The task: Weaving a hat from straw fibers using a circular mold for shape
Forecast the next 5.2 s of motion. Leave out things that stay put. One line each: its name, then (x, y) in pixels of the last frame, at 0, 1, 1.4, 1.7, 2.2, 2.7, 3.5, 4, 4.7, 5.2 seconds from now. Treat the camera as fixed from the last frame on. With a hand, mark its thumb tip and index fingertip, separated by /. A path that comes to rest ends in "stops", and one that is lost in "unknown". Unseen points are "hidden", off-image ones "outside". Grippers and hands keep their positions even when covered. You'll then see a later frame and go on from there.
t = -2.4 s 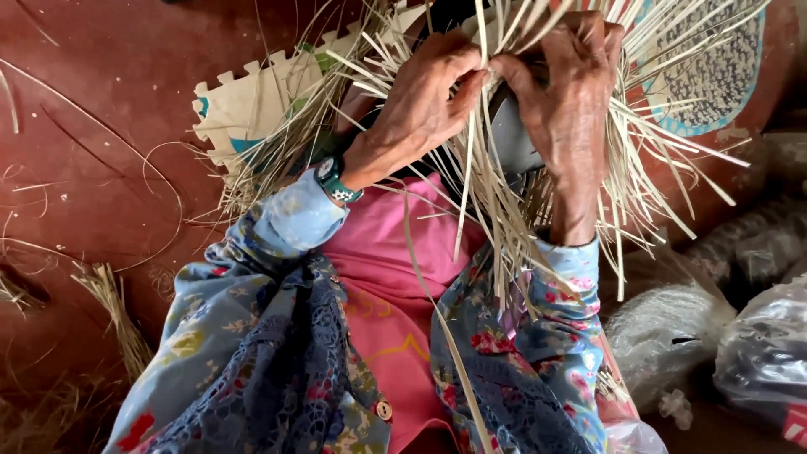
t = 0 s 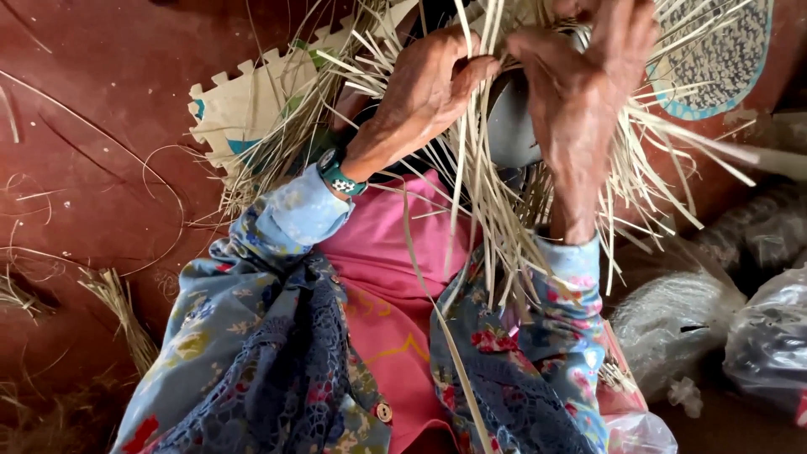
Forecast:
left hand: (491, 60)/(474, 53) (434, 46)/(489, 55) (466, 68)/(495, 52) (489, 78)/(502, 49) (510, 56)/(512, 41) (505, 58)/(513, 38) (507, 54)/(481, 3) (500, 58)/(494, 30) (508, 44)/(500, 34) (500, 49)/(502, 40)
right hand: (501, 37)/(509, 42) (531, 87)/(545, 77) (536, 73)/(566, 53) (532, 66)/(567, 45) (544, 76)/(571, 40) (559, 71)/(559, 56) (543, 79)/(550, 62) (550, 75)/(557, 73) (733, 49)/outside (517, 50)/(518, 55)

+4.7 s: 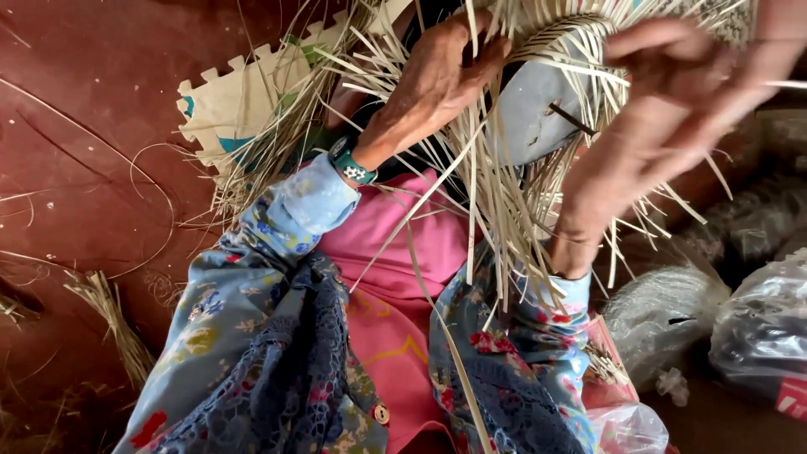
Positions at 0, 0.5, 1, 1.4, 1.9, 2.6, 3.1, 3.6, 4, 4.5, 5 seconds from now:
partly woven straw hat on a round gray mold: (542, 93) (538, 94) (549, 89) (536, 87) (539, 88) (523, 87) (526, 91) (517, 86) (523, 86) stops
single long straw strip: (444, 328) (444, 328) (444, 328) (450, 342) (454, 209) (459, 71) (403, 102) (403, 82) (412, 77) (465, 52) hidden
left hand: (504, 43)/(496, 32) (497, 47)/(499, 39) (469, 70)/(496, 25) (508, 56)/(483, 39) (513, 51)/(479, 51) (452, 87)/(445, 74) (388, 114)/(378, 124) (350, 103)/(342, 114) (288, 47)/(293, 40) (443, 58)/(444, 52) (458, 49)/(457, 59)
right hand: (728, 50)/(751, 0) (515, 49)/(516, 54) (538, 292)/(475, 210) outside/(516, 447) outside/(508, 438) (494, 58)/(495, 64) (492, 53)/(492, 60) (487, 51)/(489, 60) (490, 51)/(489, 59) (485, 49)/(491, 58) (529, 37)/(529, 43)

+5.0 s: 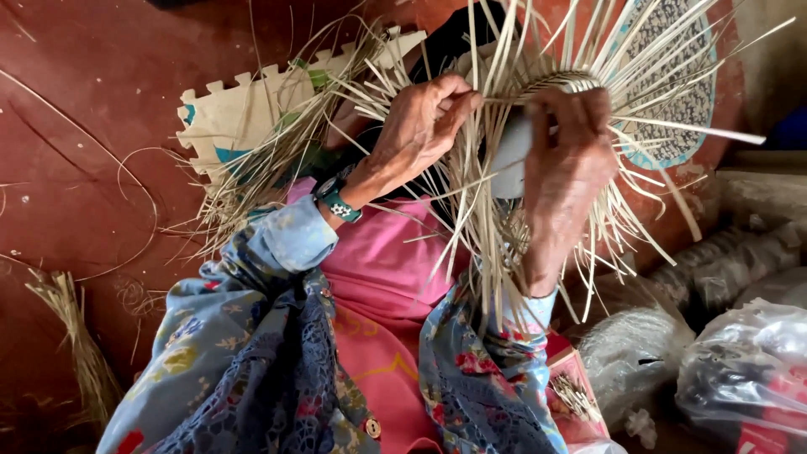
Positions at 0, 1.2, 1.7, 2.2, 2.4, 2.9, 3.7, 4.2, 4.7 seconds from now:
partly woven straw hat on a round gray mold: (530, 131) (530, 131) (532, 131) (535, 135) (537, 133) (547, 131) (546, 131) (551, 132) (548, 139)
left hand: (473, 97)/(470, 105) (483, 100)/(472, 98) (468, 87)/(493, 86) (464, 96)/(492, 79) (470, 76)/(498, 66) (496, 95)/(503, 73) (505, 94)/(509, 80) (459, 93)/(486, 71) (515, 100)/(524, 91)
right hand: (539, 95)/(538, 100) (505, 151)/(526, 126) (513, 123)/(506, 142) (524, 131)/(520, 141) (504, 137)/(527, 102) (559, 101)/(541, 96) (534, 109)/(524, 95) (545, 107)/(530, 120) (573, 113)/(535, 127)

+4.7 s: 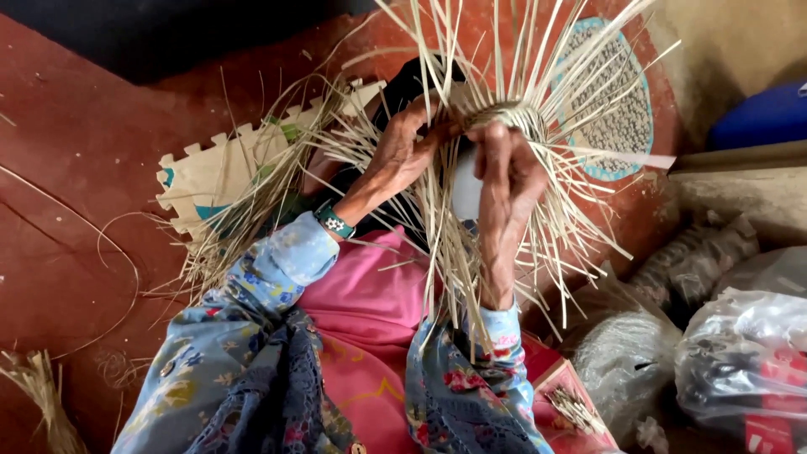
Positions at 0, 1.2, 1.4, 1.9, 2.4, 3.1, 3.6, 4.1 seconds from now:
partly woven straw hat on a round gray mold: (489, 154) (483, 156) (487, 154) (482, 155) (485, 152) (482, 151) (475, 155) (473, 156)
left hand: (458, 125)/(464, 117) (452, 120)/(436, 126) (457, 129)/(437, 112) (462, 121)/(434, 131) (450, 127)/(427, 137) (426, 134)/(428, 136) (427, 138)/(438, 135) (426, 136)/(431, 137)
right hand: (500, 129)/(474, 144) (465, 154)/(462, 162) (462, 167)/(470, 163) (464, 168)/(474, 137) (455, 148)/(481, 114) (459, 150)/(448, 120) (438, 145)/(424, 112) (438, 135)/(424, 108)

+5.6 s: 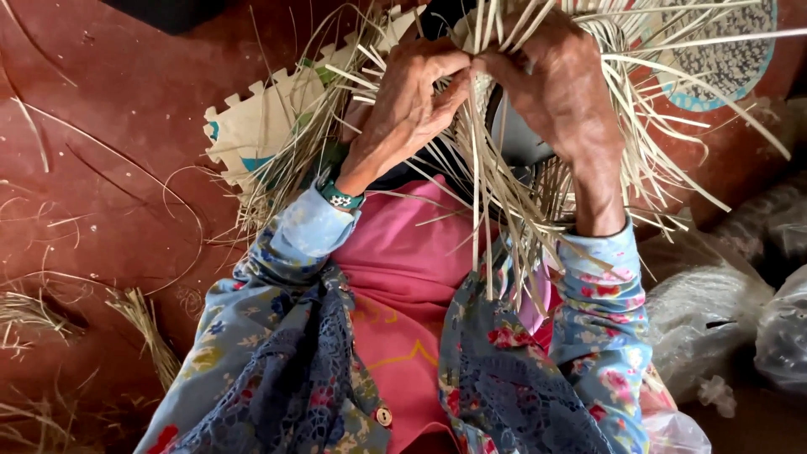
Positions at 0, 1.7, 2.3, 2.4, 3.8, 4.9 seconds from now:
partly woven straw hat on a round gray mold: (532, 93) (545, 89) (544, 85) (541, 83) (552, 89) (564, 90)
left hand: (465, 73)/(474, 75) (442, 61)/(464, 58) (485, 55)/(475, 61) (482, 55)/(473, 61) (482, 71)/(470, 53) (529, 47)/(504, 53)
right hand: (475, 59)/(489, 42) (496, 72)/(484, 71) (495, 48)/(504, 32) (491, 54)/(507, 58) (512, 72)/(511, 68) (540, 39)/(542, 19)

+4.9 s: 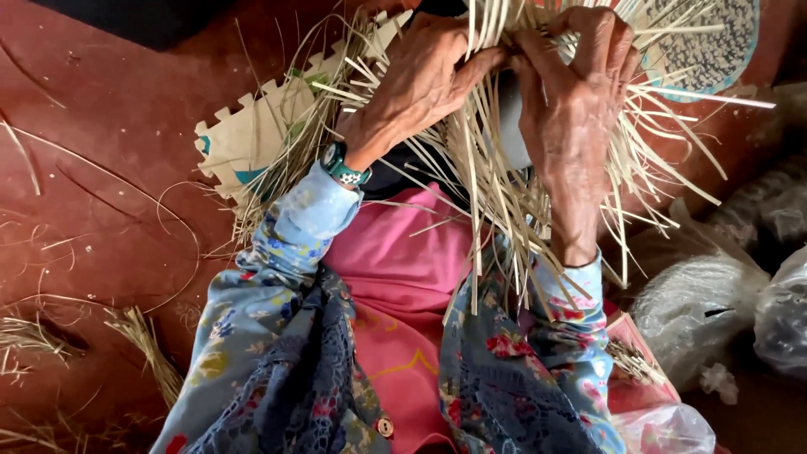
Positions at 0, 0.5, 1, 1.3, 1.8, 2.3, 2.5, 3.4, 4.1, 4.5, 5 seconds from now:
partly woven straw hat on a round gray mold: (540, 93) (534, 91) (526, 90) (526, 85) (529, 85) (529, 94) (530, 95) (531, 97) (535, 93) (531, 90) (524, 86)
left hand: (504, 53)/(480, 60) (475, 57)/(449, 65) (495, 56)/(455, 46) (490, 53)/(461, 44) (473, 51)/(452, 47) (482, 63)/(471, 61) (482, 56)/(463, 63) (484, 59)/(467, 67) (488, 66)/(474, 67) (483, 51)/(477, 52) (486, 42)/(472, 30)
right hand: (511, 46)/(513, 27) (512, 45)/(531, 47) (486, 98)/(502, 107) (511, 94)/(511, 99) (486, 153)/(477, 156) (464, 251)/(444, 233) (468, 293)/(460, 297) (485, 330)/(463, 329) (438, 360)/(441, 349) (497, 113)/(505, 133) (439, 111)/(421, 88)

